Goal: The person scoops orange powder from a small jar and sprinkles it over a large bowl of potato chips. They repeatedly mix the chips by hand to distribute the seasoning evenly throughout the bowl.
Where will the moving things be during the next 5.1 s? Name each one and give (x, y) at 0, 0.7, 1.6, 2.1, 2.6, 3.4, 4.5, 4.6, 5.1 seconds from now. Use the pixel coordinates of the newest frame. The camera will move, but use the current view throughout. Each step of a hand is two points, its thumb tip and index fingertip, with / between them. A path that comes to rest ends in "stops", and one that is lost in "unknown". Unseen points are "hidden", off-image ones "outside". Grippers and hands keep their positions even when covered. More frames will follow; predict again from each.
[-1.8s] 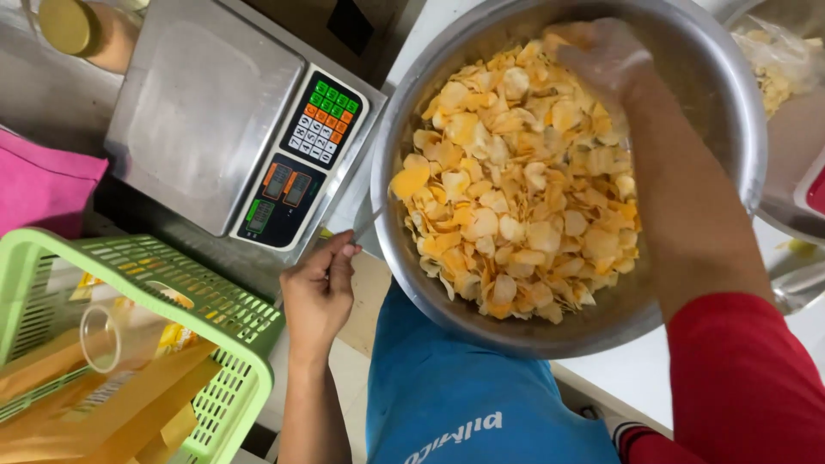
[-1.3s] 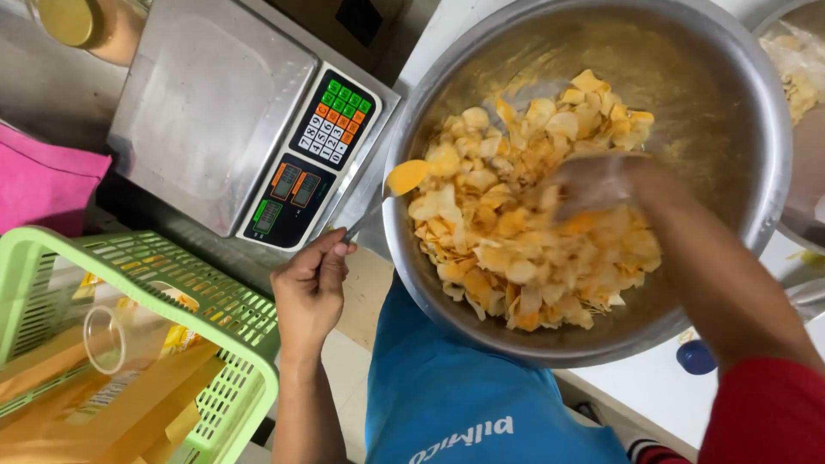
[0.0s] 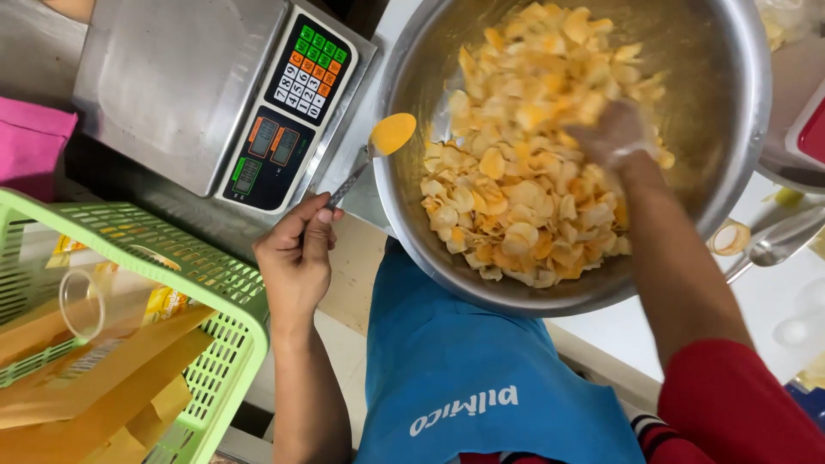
metal spoon: (367, 155) (379, 173) (461, 180) (448, 173) (429, 168) (381, 170) (420, 159) (425, 161) (430, 161)
pile of potato chips: (535, 155) (529, 144) (528, 147) (509, 137) (504, 135) (519, 126) (517, 130) (513, 130) (509, 136)
left hand: (326, 208)/(328, 196) (332, 230)/(337, 216) (407, 227)/(413, 211) (394, 218)/(403, 208) (378, 210)/(386, 199) (336, 223)/(341, 210) (370, 208)/(377, 196) (376, 206)/(383, 195) (379, 206)/(386, 195)
right hand: (557, 135)/(591, 128) (525, 145)/(568, 137) (666, 193)/(640, 167) (592, 152)/(582, 141) (539, 174)/(505, 187) (432, 255)/(418, 219) (558, 207)/(586, 152) (583, 177)/(618, 153) (540, 163)/(536, 171)

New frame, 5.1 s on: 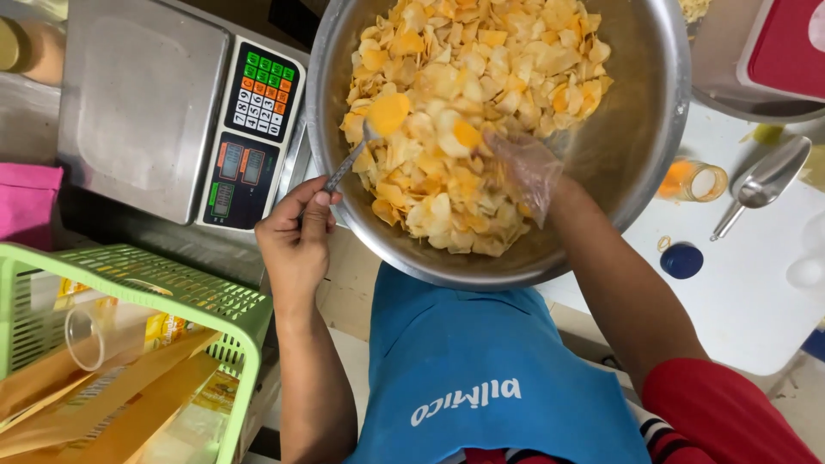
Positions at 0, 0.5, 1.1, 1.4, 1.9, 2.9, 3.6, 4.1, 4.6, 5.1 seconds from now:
metal spoon: (363, 142) (370, 146) (543, 147) (686, 179) (720, 178) hidden (725, 170) (666, 174) (448, 183) (297, 220)
left hand: (323, 192)/(328, 181) (328, 198)/(333, 186) (488, 179)/(498, 168) (640, 188)/(648, 184) (704, 198)/(694, 202) (702, 185)/(693, 194) (694, 151)/(701, 167) (613, 198)/(627, 189) (375, 240)/(423, 228) (266, 272)/(275, 254)
right hand: (486, 133)/(492, 144) (459, 233)/(440, 209) (501, 238)/(517, 212) (539, 239)/(549, 216) (612, 249)/(616, 257) (756, 272)/(766, 263) (786, 229)/(770, 224) (693, 161)/(656, 152) (519, 131)/(509, 127) (487, 84)/(472, 66)

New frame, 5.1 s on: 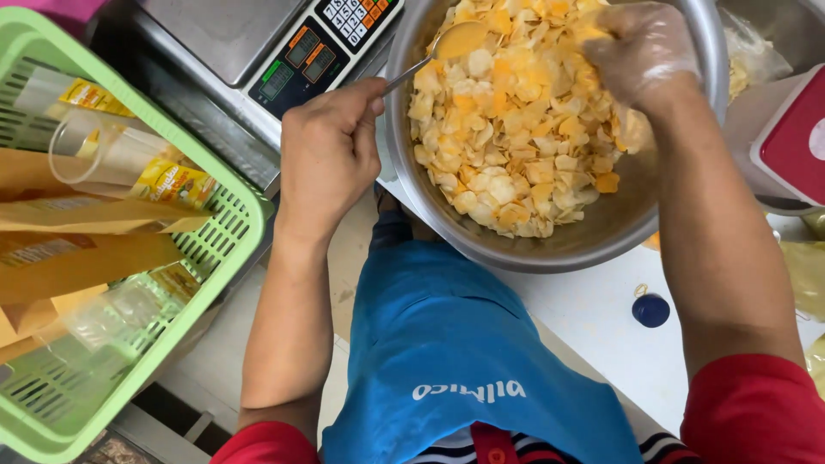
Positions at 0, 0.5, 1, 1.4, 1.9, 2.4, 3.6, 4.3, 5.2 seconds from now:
metal spoon: (429, 59) (422, 56) (439, 66) (455, 79) (442, 108) (431, 95) (430, 98) (699, 197) (707, 246)
pile of potato chips: (516, 116) (516, 116) (516, 116) (516, 116) (516, 116) (534, 102) (526, 111) (534, 105) (534, 105)
left hand: (371, 102)/(387, 90) (366, 99)/(380, 89) (387, 102)/(400, 94) (403, 113)/(417, 104) (395, 135)/(404, 126) (398, 133)/(403, 124) (400, 133)/(403, 126) (663, 201)/(664, 205) (701, 235)/(692, 240)
right hand: (592, 51)/(582, 33) (535, 29)/(527, 13) (541, 146)/(527, 149) (552, 157)/(541, 152) (597, 178)/(602, 179) (581, 111)/(561, 133) (548, 105)/(572, 83) (575, 246)/(580, 231) (715, 311)/(723, 313)

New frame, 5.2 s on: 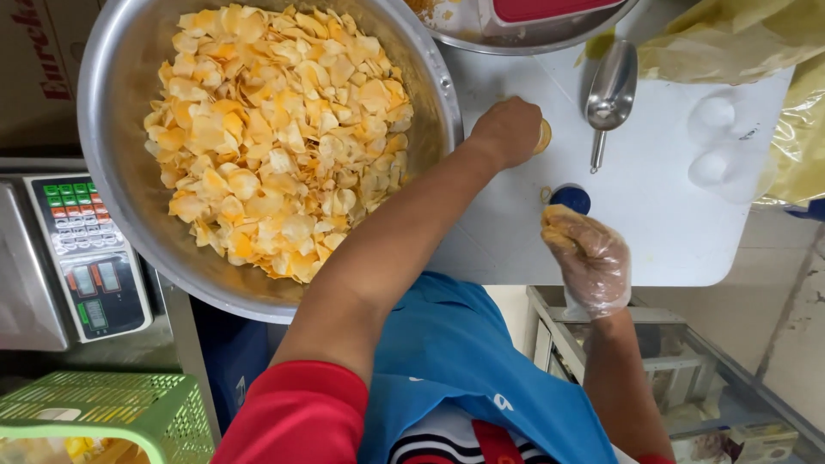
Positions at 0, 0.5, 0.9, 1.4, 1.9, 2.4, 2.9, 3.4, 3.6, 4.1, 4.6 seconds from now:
metal spoon: (540, 134) (507, 131) (423, 173) (187, 251) (111, 320) (123, 306) (151, 275) (171, 234) (174, 228) (168, 226) (161, 235)
pile of potato chips: (277, 137) (277, 137) (277, 137) (277, 137) (277, 137) (277, 137) (284, 164) (256, 163) (266, 159) (265, 168) (277, 173)
left hand: (525, 129)/(524, 137) (478, 127)/(486, 129) (383, 195)/(401, 181) (168, 305)/(186, 281) (102, 367)/(105, 351) (112, 352)/(114, 337) (145, 317)/(146, 304) (176, 277)/(174, 266) (182, 277)/(179, 265) (175, 279)/(172, 267) (174, 281)/(168, 271)
right hand: (543, 235)/(550, 234) (588, 179)/(585, 176) (497, 144)/(469, 152) (328, 184)/(319, 184) (311, 218)/(310, 212) (322, 201)/(332, 201) (323, 142)/(321, 130) (296, 224)/(274, 186) (280, 112)/(274, 74) (263, 146)/(301, 142) (308, 175)/(338, 157)

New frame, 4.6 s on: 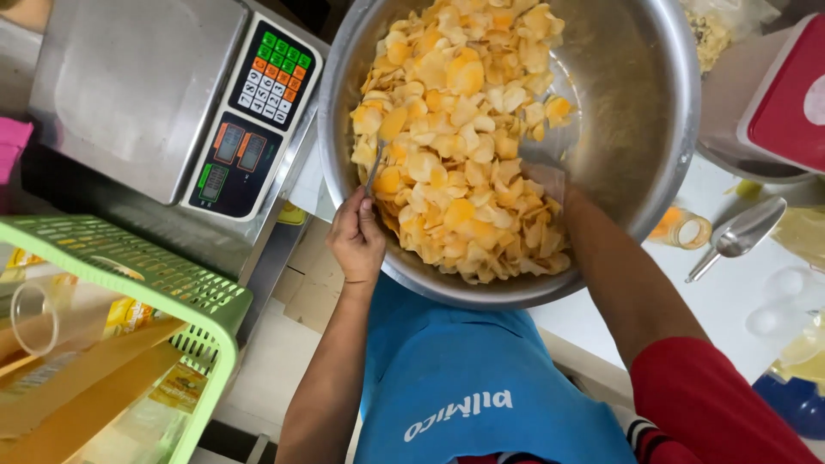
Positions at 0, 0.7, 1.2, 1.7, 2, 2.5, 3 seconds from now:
metal spoon: (380, 150) (361, 150) (388, 156) (388, 168) (433, 169) (669, 232) (695, 247)
pile of potato chips: (462, 144) (465, 122) (517, 115) (514, 137) (523, 132) (551, 141) (551, 141)
left hand: (362, 199)/(363, 186) (342, 205)/(342, 192) (360, 209)/(362, 198) (361, 224)/(364, 211) (400, 221)/(403, 206) (609, 302)/(612, 264) (410, 215)/(404, 211)
right hand: (515, 167)/(528, 162) (385, 228)/(375, 204) (558, 164)/(585, 109) (508, 232)/(536, 202) (528, 231)/(529, 211) (649, 272)/(631, 268) (700, 247)/(694, 253)

